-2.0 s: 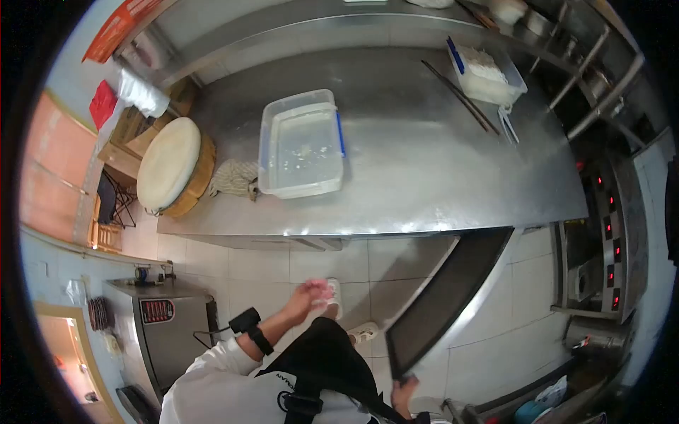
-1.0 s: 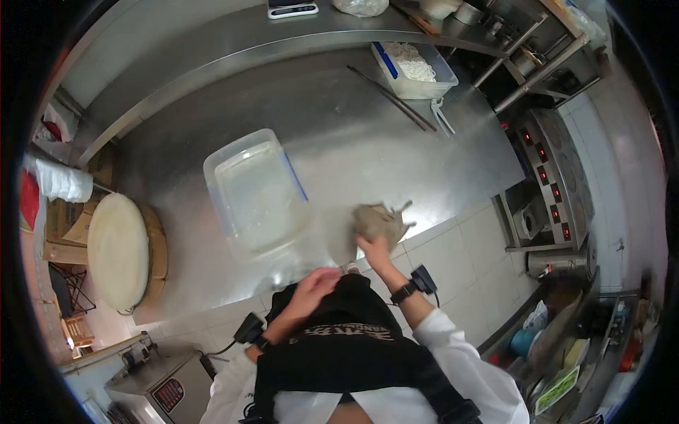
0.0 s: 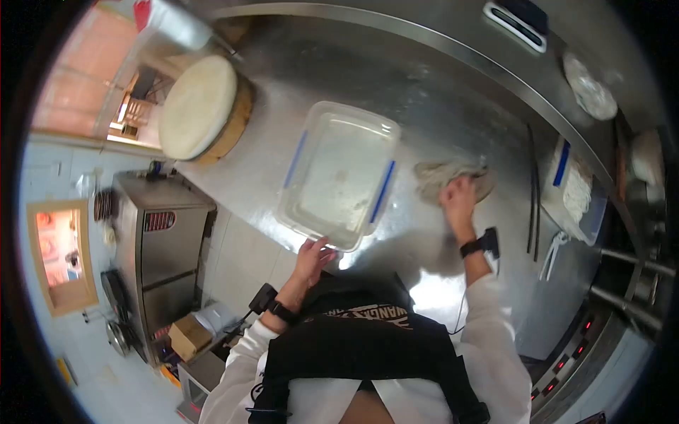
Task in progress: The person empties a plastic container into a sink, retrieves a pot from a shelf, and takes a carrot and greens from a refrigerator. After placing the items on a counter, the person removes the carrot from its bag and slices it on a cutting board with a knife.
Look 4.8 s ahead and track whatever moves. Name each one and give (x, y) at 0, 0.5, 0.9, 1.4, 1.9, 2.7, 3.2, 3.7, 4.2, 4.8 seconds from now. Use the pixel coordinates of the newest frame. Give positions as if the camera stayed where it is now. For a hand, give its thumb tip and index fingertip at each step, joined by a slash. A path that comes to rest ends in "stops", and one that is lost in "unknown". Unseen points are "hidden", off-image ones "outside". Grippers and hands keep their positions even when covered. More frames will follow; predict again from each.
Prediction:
clear plastic container with blue clips: (338, 175) (342, 188) (308, 210) (260, 327) (261, 418) outside outside outside outside outside
grey-beige wiping cloth: (451, 180) (458, 136) stops
left hand: (324, 237)/(326, 237) (305, 246)/(310, 246) (280, 270)/(282, 270) (266, 391)/(268, 387) outside outside outside outside outside outside
right hand: (443, 191)/(451, 192) (373, 144)/(376, 137) (324, 184)/(321, 181) (246, 312)/(244, 310) (231, 408)/(232, 406) outside outside outside outside outside

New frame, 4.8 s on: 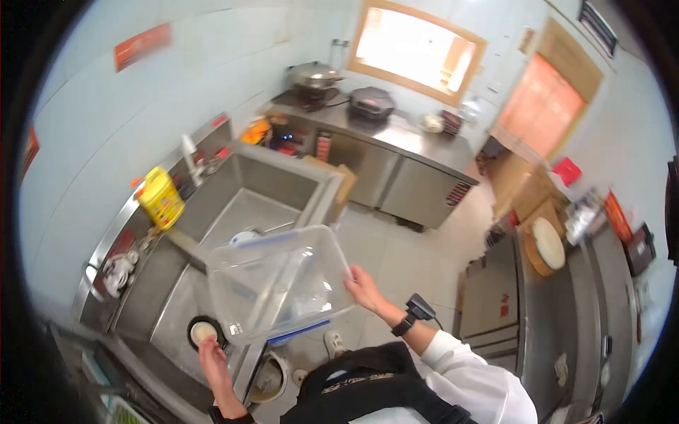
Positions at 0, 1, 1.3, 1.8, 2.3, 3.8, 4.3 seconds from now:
clear plastic container with blue clips: (281, 284) (482, 261) (428, 265) (245, 264) hidden hidden hidden
left hand: (209, 342)/(212, 337) (439, 300)/(433, 297) (390, 353)/(385, 346) outside outside unknown
right hand: (345, 279)/(347, 273) (505, 288)/(505, 283) (470, 265)/(468, 258) (299, 210)/(301, 198) unknown

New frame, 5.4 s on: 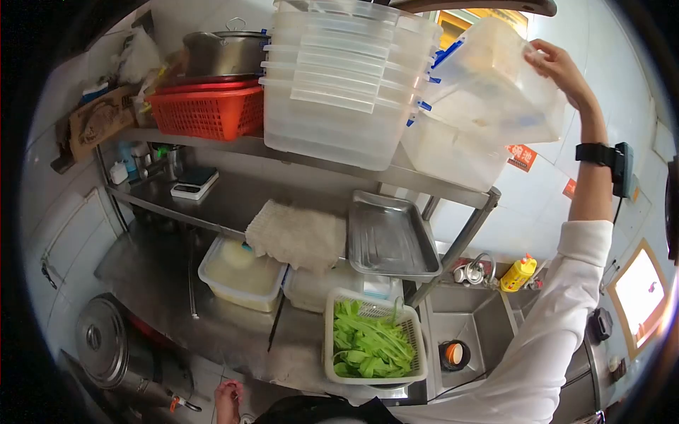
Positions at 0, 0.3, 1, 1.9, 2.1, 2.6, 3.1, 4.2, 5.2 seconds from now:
clear plastic container with blue clips: (496, 85) (460, 122) (70, 228) hidden hidden hidden hidden hidden hidden
steel saucepan with dark interior: hidden hidden hidden (126, 169) (126, 169) (111, 181) (99, 233) outside hidden
shiny steel saucepan: (172, 162) (172, 162) (172, 162) (172, 153) (172, 152) (151, 160) (166, 170) hidden hidden
green-handled strainer: (161, 153) (161, 153) (161, 153) (158, 151) (157, 157) (137, 164) (149, 169) hidden hidden
left hand: (234, 387)/(239, 391) (235, 383)/(239, 388) (179, 384)/(183, 380) (125, 239)/(131, 239) (120, 208)/(131, 210) (114, 218)/(121, 217) (92, 287)/(100, 288) outside unknown
right hand: (523, 56)/(522, 52) (480, 113)/(485, 97) (109, 319)/(83, 334) (150, 162)/(149, 169) (148, 176)/(148, 179) (126, 187)/(129, 191) (142, 185)/(142, 189) outside unknown

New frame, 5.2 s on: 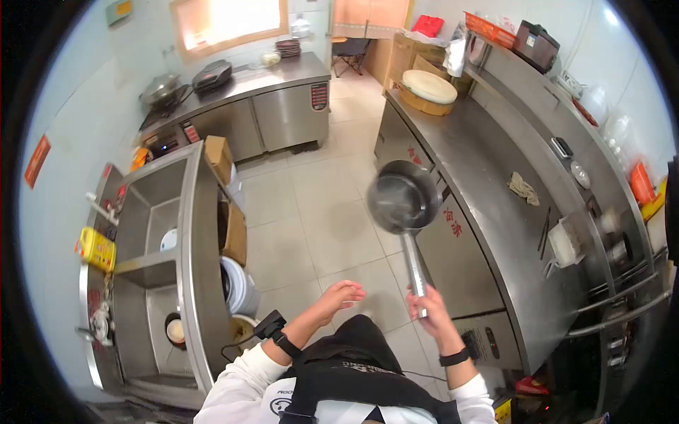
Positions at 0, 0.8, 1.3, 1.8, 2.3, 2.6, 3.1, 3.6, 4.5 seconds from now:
steel saucepan with dark interior: (403, 198) (466, 137) (465, 135) (465, 135) (465, 135) hidden hidden hidden hidden
steel refrigerator door: (401, 148) (401, 148) (401, 148) (396, 159) (366, 156) (355, 149) (350, 147) (351, 146) (361, 156)
long-handled broom: hidden hidden hidden hidden hidden (389, 83) (389, 87) (373, 78) hidden
left hand: (355, 288)/(361, 287) (343, 154)/(348, 157) (346, 127)/(349, 129) (376, 134)/(379, 137) (343, 153)/(337, 151) (325, 141)/(314, 130) (312, 128)/(306, 116) (307, 122)/(305, 110) (377, 190)/(380, 191)
right hand: (414, 298)/(411, 289) (476, 164)/(479, 165) (426, 169)/(428, 168) (407, 173)/(409, 173) (389, 105)/(388, 105) (397, 73)/(399, 73) (405, 87)/(409, 87) (375, 97)/(373, 96) (416, 201)/(417, 202)

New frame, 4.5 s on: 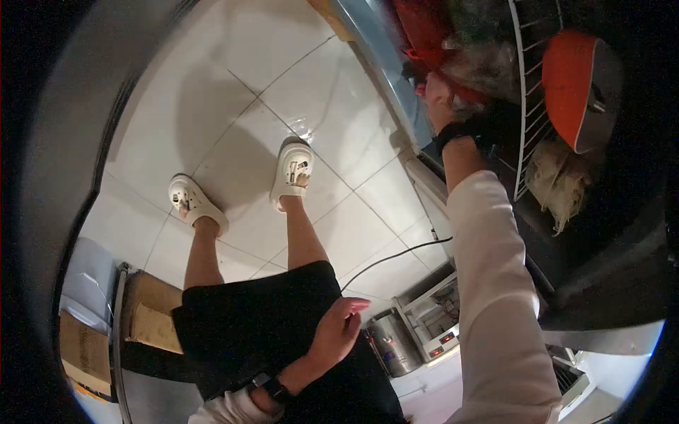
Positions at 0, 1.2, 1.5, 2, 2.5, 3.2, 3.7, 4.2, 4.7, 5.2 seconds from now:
red plastic bag: (435, 48) (454, 48) (456, 48) (422, 19) (422, 19) (422, 19) (422, 19) (422, 27) (432, 35) (430, 39)
left hand: (358, 314)/(365, 305) (353, 246)/(360, 243) (354, 248)/(362, 244) (360, 244)/(368, 242) (359, 242)/(365, 242) (366, 222)/(372, 229) (358, 62)/(382, 49) (376, 38)/(392, 30) stops
right hand: (420, 82)/(420, 80) (490, 41)/(483, 39) (503, 54)/(493, 47) (497, 71)/(488, 66) (493, 52)/(486, 47) (506, 51)/(502, 46) (511, 63)/(509, 58) (510, 60)/(509, 55) (504, 49)/(508, 48) (498, 89)/(505, 88)

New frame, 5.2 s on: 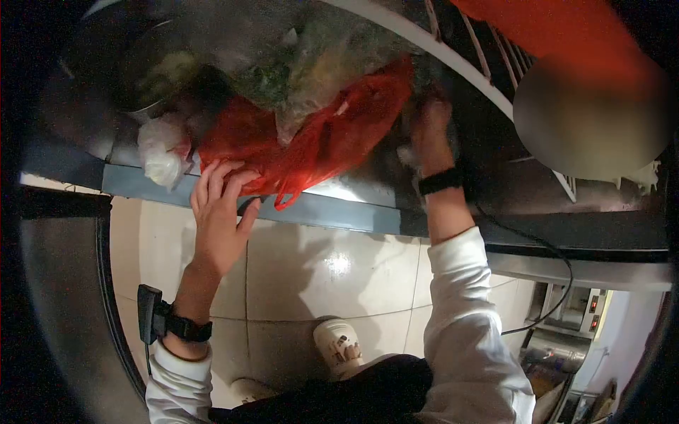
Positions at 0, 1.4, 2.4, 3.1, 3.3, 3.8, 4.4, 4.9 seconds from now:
carrot in a clear plastic bag: hidden hidden (429, 127) (294, 158) (263, 153) (153, 133) (157, 140) (175, 139)
red plastic bag: (297, 143) (303, 144) (294, 141) (253, 169) stops
leafy greens in a clear bag: (260, 74) (260, 74) (260, 74) (260, 74) (260, 74) (260, 74) (313, 64) (332, 122)
pale vegetables in a clear bag: (324, 72) (324, 72) (324, 72) (324, 72) (324, 72) (382, 46) (409, 64) (409, 64)
cucumber in a clear bag: hidden (403, 143) (385, 180) stops
left hand: (252, 204)/(251, 176) (250, 202)/(249, 175) (249, 205)/(249, 175) (274, 186)/(264, 159) (257, 213)/(257, 188) (162, 181)/(171, 161) (176, 186)/(183, 154) (208, 189)/(202, 158)
right hand: (430, 89)/(434, 79) (405, 154)/(434, 137) (418, 157)/(432, 140) (317, 180)/(326, 136) (325, 192)/(332, 150) (349, 59)/(355, 34) (342, 95)/(360, 81) (380, 132)/(395, 107)

